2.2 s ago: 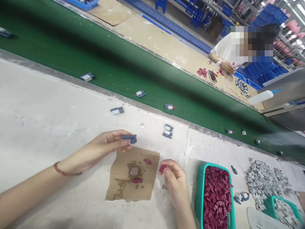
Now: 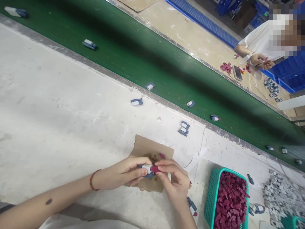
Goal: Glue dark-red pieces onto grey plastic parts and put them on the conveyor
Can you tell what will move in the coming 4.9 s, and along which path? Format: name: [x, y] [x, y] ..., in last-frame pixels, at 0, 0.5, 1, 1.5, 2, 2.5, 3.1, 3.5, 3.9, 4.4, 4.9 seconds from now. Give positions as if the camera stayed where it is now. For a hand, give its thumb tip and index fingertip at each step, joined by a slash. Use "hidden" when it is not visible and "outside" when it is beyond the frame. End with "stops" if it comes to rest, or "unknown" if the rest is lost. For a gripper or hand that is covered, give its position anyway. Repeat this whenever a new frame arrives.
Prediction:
grey plastic part: [146, 170] [148, 170] [189, 163] [198, 108] [221, 120] stops
grey plastic part: [150, 86] [150, 86] [150, 86] [173, 104] [190, 118] [202, 128] [205, 141] stops
grey plastic part: [191, 104] [191, 104] [191, 104] [191, 104] [191, 104] [191, 104] [189, 122] [187, 135] [144, 143] [147, 144] [148, 154]
dark-red piece: [154, 169] [156, 171] [195, 165] [202, 109] [225, 121] stops
dark-red piece: hidden hidden hidden hidden [246, 208] [247, 203] [240, 204] [171, 174] [152, 164] [152, 162] [161, 160]
left hand: [151, 169]/[148, 177] [152, 170]/[150, 177] [182, 162]/[178, 156] [190, 106]/[188, 101] [194, 102]/[194, 96] [206, 132]/[205, 129] [228, 131]/[228, 134] [192, 140]/[187, 138] [151, 146]/[146, 144] [151, 149]/[151, 148] [151, 156]/[150, 160]
right hand: [158, 171]/[156, 170] [157, 172]/[154, 169] [198, 179]/[191, 174] [233, 184]/[226, 184] [246, 205]/[239, 197] [241, 200]/[233, 194] [232, 201]/[225, 195] [168, 173]/[164, 173] [154, 167]/[146, 167] [156, 165]/[150, 165] [163, 162]/[164, 162]

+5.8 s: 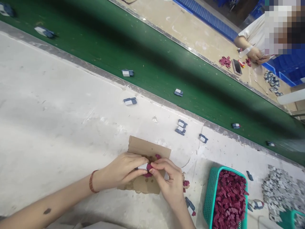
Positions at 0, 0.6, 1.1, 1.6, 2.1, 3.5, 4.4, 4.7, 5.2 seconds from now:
grey plastic part: [143, 167] [168, 119] [214, 126] [244, 130] stops
grey plastic part: [178, 92] [178, 92] [178, 92] [192, 106] [142, 136] [142, 166] [189, 128] [189, 106] [204, 112]
grey plastic part: [128, 73] [128, 73] [128, 73] [128, 73] [128, 73] [128, 73] [128, 73] [128, 73] [212, 117]
dark-red piece: [149, 167] [155, 112] [179, 114] [198, 116] [215, 117] stops
dark-red piece: hidden hidden hidden [216, 185] [145, 169] [148, 169] [215, 141] [199, 111] [208, 115]
left hand: [147, 167]/[144, 172] [163, 115]/[157, 112] [188, 102]/[191, 95] [198, 107]/[201, 105] [150, 141]/[146, 138] [147, 166]/[153, 165] [179, 124]/[180, 118] [183, 105]/[182, 98] [208, 119]/[212, 117]
right hand: [150, 167]/[147, 168] [229, 190]/[225, 186] [232, 190]/[226, 186] [206, 171]/[196, 172] [147, 166]/[141, 171] [152, 165]/[147, 168] [226, 192]/[221, 184] [224, 197]/[217, 193] [240, 206]/[231, 206]

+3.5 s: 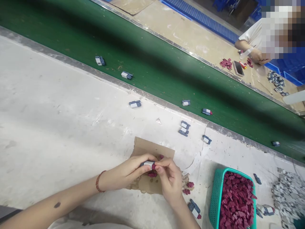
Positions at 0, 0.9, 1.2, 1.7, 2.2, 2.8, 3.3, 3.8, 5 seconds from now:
grey plastic part: [148, 165] [192, 128] [192, 108] [207, 113] stops
grey plastic part: [186, 102] [186, 102] [186, 102] [202, 113] [171, 134] [147, 147] [149, 151] [149, 159] hidden
dark-red piece: [154, 167] [217, 139] [202, 112] [211, 116] stops
dark-red piece: hidden hidden hidden [241, 208] [211, 183] [147, 169] [154, 167] [153, 161] hidden
left hand: [152, 165]/[158, 165] [183, 126]/[183, 120] [186, 107]/[185, 101] [211, 120]/[215, 118] [188, 150]/[182, 142] [150, 150]/[147, 146] [149, 154]/[155, 151] [149, 159]/[158, 159] unknown
right hand: [157, 165]/[153, 168] [232, 195]/[227, 187] [231, 200]/[223, 196] [247, 210]/[238, 210] [206, 176]/[196, 165] [151, 168]/[145, 170] [157, 164]/[156, 167] [158, 157]/[158, 161] [229, 185]/[222, 177]

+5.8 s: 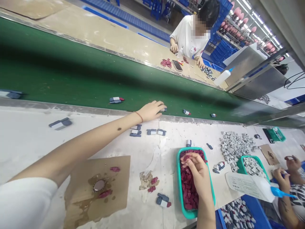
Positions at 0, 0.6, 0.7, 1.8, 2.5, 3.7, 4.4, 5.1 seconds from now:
grey plastic part: [163, 109] [136, 124] [100, 133] [23, 174] [41, 179] [65, 132] [89, 97] [89, 97]
grey plastic part: [10, 94] [10, 94] [10, 94] [10, 94] [10, 94] [10, 94] [126, 108] [64, 160]
dark-red piece: [186, 159] [156, 164] [140, 166] [60, 187] [59, 175] [83, 130] [97, 97] [97, 97]
dark-red piece: hidden hidden hidden hidden hidden hidden [177, 166] [117, 164]
left hand: [162, 114]/[165, 112] [147, 118]/[150, 119] [130, 127]/[132, 129] [79, 168]/[88, 164] [85, 175]/[92, 178] [95, 133]/[101, 132] [131, 110]/[136, 106] [88, 157]/[92, 151]
right hand: [187, 158]/[185, 156] [159, 164]/[158, 161] [146, 165]/[145, 162] [100, 178]/[94, 187] [100, 169]/[98, 171] [170, 163]/[166, 160] [179, 164]/[176, 161] [111, 164]/[116, 164]

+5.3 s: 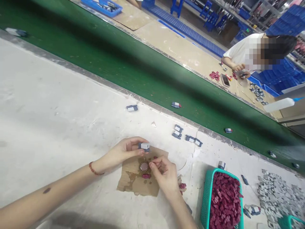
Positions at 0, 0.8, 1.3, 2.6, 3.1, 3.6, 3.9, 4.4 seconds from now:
grey plastic part: [144, 147] [140, 145] [142, 155] [163, 170] [172, 104] [180, 107] stops
grey plastic part: [16, 32] [16, 32] [16, 32] [16, 32] [16, 32] [81, 58] [103, 67] [136, 134]
dark-red piece: [152, 163] [141, 162] [151, 159] [167, 170] [176, 105] [184, 107] stops
dark-red piece: hidden hidden hidden hidden hidden hidden [196, 177] [145, 165]
left hand: [148, 150]/[149, 144] [144, 151]/[150, 148] [144, 160]/[152, 156] [152, 166]/[158, 164] [166, 105]/[167, 103] [107, 72]/[104, 66] [102, 66]/[104, 69] [141, 137]/[139, 137]
right hand: [150, 163]/[151, 167] [145, 164]/[142, 176] [157, 154]/[158, 165] [169, 168]/[164, 180] [221, 191]/[216, 193] unknown

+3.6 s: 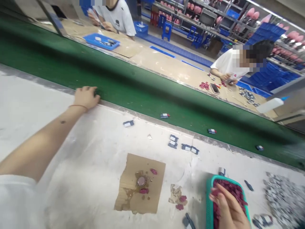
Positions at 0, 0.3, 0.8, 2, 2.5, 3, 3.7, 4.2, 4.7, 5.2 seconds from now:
grey plastic part: [82, 88] [99, 92] [125, 146] [135, 168] [136, 172] [137, 175] [154, 171] [163, 144] [171, 120] [171, 120]
dark-red piece: hidden [185, 182] [138, 175] [142, 169] [140, 168] [141, 172] [162, 173] [169, 143] [175, 119] [175, 119]
left hand: [104, 93]/[102, 89] [99, 90]/[102, 91] [134, 149]/[133, 149] [135, 172]/[143, 170] [137, 177]/[144, 176] [137, 179]/[143, 178] [149, 170]/[156, 166] [166, 123]/[168, 119] [158, 174]/[157, 156] [160, 174]/[155, 161]

